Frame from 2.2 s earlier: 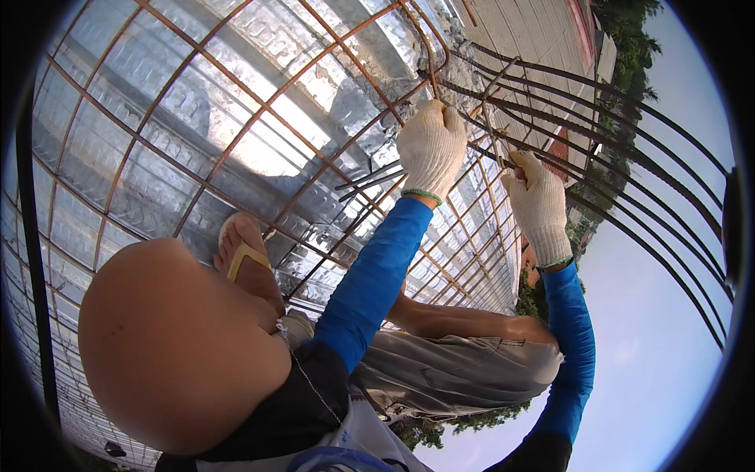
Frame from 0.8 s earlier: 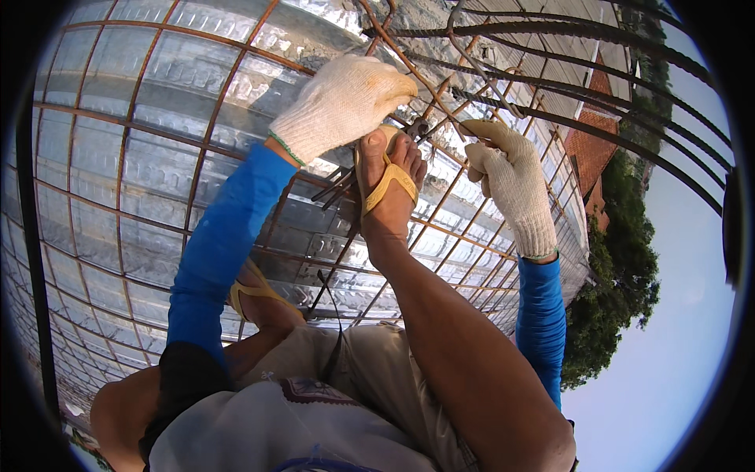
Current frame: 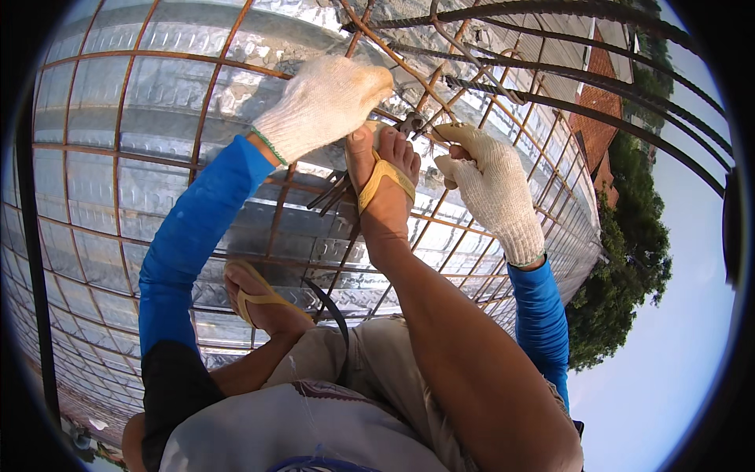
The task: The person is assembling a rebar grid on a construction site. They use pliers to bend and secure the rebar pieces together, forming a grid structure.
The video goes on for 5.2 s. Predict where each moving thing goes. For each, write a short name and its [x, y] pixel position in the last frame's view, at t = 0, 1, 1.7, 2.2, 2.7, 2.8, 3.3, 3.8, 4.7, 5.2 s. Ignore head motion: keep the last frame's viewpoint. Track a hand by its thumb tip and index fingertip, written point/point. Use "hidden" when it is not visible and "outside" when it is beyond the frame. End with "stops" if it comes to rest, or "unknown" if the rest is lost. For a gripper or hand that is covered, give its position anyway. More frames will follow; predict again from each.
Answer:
thin tie wire: [422, 125] [426, 118] [409, 83] [400, 80] [391, 65] [391, 65] [393, 68] [406, 85] [446, 104] hidden
left hand: [381, 96]/[381, 84] [361, 73]/[338, 21] [342, 43]/[344, 22] [347, 41]/[343, 22] [342, 37]/[341, 22] [342, 36]/[342, 22] [337, 34]/[327, 27] [343, 34]/[333, 23] outside outside
right hand: [442, 164]/[441, 138] [434, 114]/[443, 104] [355, 153]/[384, 141] [360, 139]/[388, 129] [398, 71]/[410, 77] [394, 79]/[408, 85] [377, 110]/[397, 100] [420, 73]/[418, 74] [438, 110]/[455, 89] [439, 92]/[457, 72]

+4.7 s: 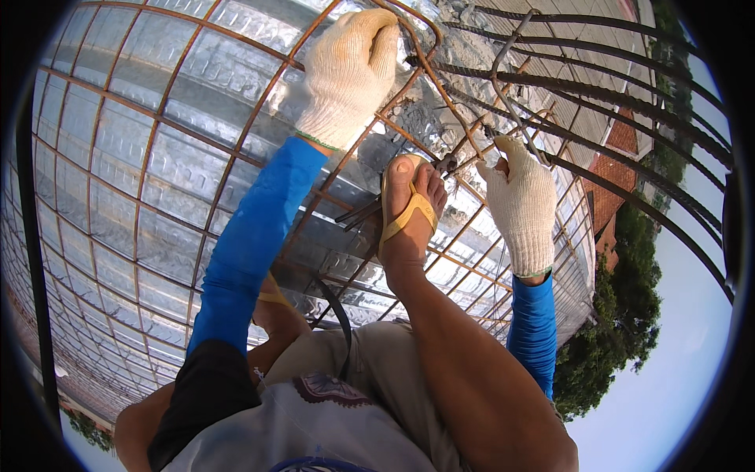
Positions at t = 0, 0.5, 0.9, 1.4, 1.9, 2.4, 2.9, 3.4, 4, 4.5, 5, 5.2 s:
thin tie wire: [481, 153] hidden hidden hidden outside outside outside outside outside hidden hidden hidden
left hand: [393, 29]/[384, 18] outside outside outside [335, 20]/[347, 18] [351, 23]/[346, 15] [354, 4]/outside outside [359, 16]/[340, 2] [357, 9]/outside outside outside
right hand: [474, 158]/[492, 140] [476, 140]/[495, 123] [489, 155]/[497, 141] [489, 155]/[489, 118] outside outside outside outside outside outside [405, 92]/[426, 82] [383, 167]/[406, 161]

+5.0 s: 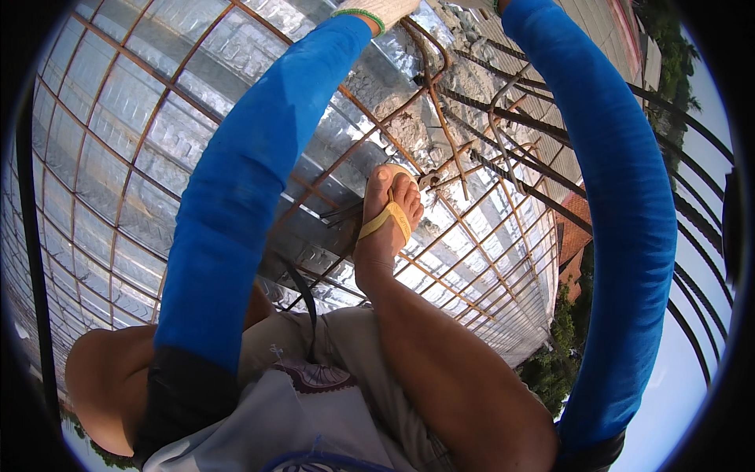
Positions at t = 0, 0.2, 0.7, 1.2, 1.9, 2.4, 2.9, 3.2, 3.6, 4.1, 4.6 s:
thin tie wire: hidden hidden hidden hidden hidden hidden hidden hidden hidden outside [360, 77]
left hand: [409, 3]/outside [402, 0]/outside outside outside outside [374, 8]/[336, 22] [363, 5]/[341, 19] outside/[330, 11] outside/[341, 19] outside [309, 10]/[318, 5]
right hand: [407, 110]/[425, 103] [370, 175]/[391, 172] [394, 81]/[410, 66] outside outside [386, 4]/outside outside [376, 2]/outside outside [386, 4]/outside [370, 112]/[377, 106]

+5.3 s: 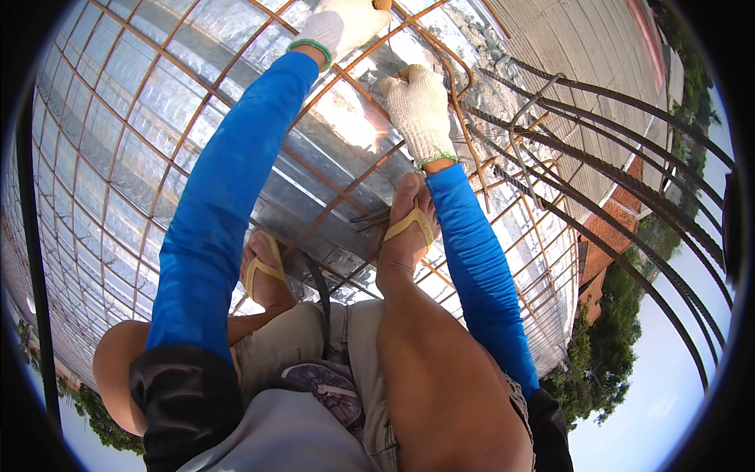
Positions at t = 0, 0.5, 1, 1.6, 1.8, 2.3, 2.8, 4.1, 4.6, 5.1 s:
metal pliers: [375, 218] [375, 218] [375, 218] [375, 218] [375, 218] [375, 218] [375, 218] [375, 218] [424, 206] [412, 197]
thin tie wire: [385, 73] [399, 56] [406, 46] [393, 63] [391, 91] [402, 91] [424, 62] [484, 72] [501, 47] [525, 9]
left hand: [385, 10]/[386, 4] [400, 15]/[399, 5] [403, 7]/outside [414, 12]/[406, 3] [416, 11]/[410, 7] [425, 17]/[419, 14] [411, 23]/[420, 5] [466, 84]/[480, 76] [500, 43]/[500, 50] [504, 34]/[495, 38]
right hand: [383, 81]/[401, 78] [397, 67]/[408, 70] [413, 52]/[412, 58] [384, 105]/[392, 77] [387, 114]/[406, 98] [413, 116]/[428, 95] [440, 121]/[452, 96] [482, 123]/[501, 109] [379, 211]/[424, 219] [380, 262]/[417, 254]

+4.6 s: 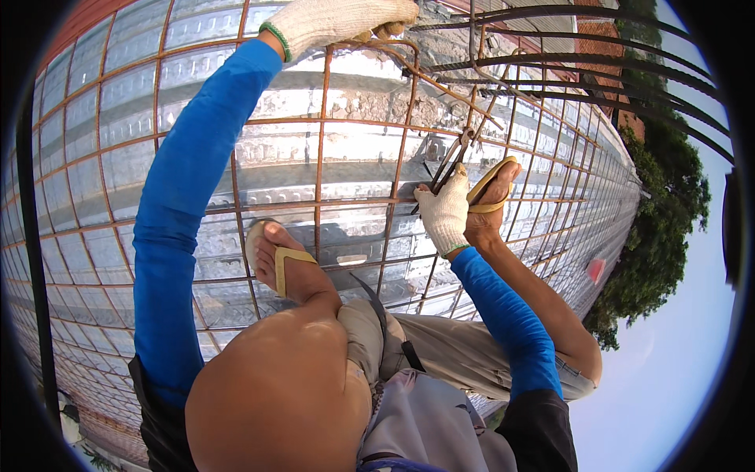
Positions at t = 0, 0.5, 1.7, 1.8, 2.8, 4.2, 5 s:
metal pliers: [451, 160] [446, 176] outside outside [380, 13] [372, 13] [367, 6]
thin tie wire: [419, 14] outside outside outside outside outside outside
left hand: [418, 15]/[419, 14] [414, 3]/[405, 5] outside/[371, 10] outside/[372, 4] [319, 67]/[304, 65] [332, 58]/[325, 61] [329, 44]/[329, 53]
right hand: [421, 189]/[458, 169] [457, 237]/[476, 211] [363, 29]/[369, 24] [362, 27]/[367, 25] [368, 48]/[380, 42] [377, 55]/[384, 44] [373, 59]/[381, 51]

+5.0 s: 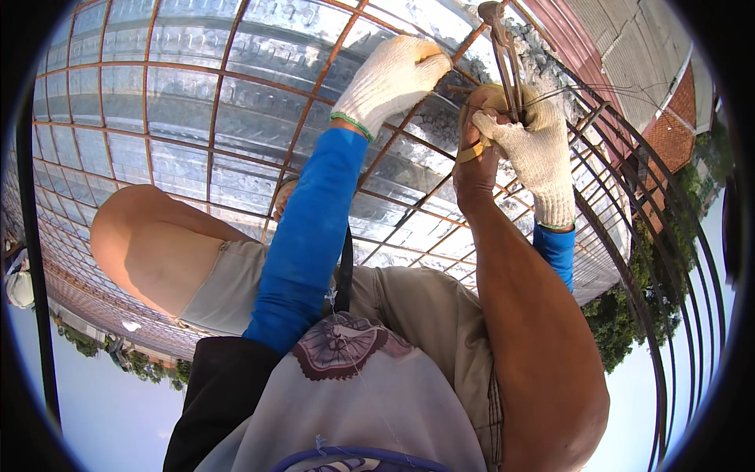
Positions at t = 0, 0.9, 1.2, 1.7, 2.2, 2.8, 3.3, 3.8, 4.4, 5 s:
metal pliers: [505, 59] [488, 19] outside outside outside [373, 12] [438, 62] [430, 57] [432, 68] [409, 64]
thin tie wire: [578, 87] hidden hidden hidden hidden hidden hidden hidden [392, 92] [453, 197]
left hand: [445, 62]/[438, 61] [432, 63]/[434, 58] [436, 75]/[440, 63] [433, 82]/[433, 77] [447, 92]/[448, 84] [440, 74]/[428, 75] [437, 68]/[421, 73] [438, 72]/[431, 70] [432, 81]/[441, 91] [446, 94]/[442, 86]
right hand: [478, 119]/[488, 108] [464, 46]/[477, 29] [476, 27]/[482, 26] [397, 1]/outside [403, 15]/[402, 7] [410, 2]/outside [463, 95]/[466, 68] [460, 92]/[463, 71] [469, 83]/[446, 47] [452, 76]/[428, 45]

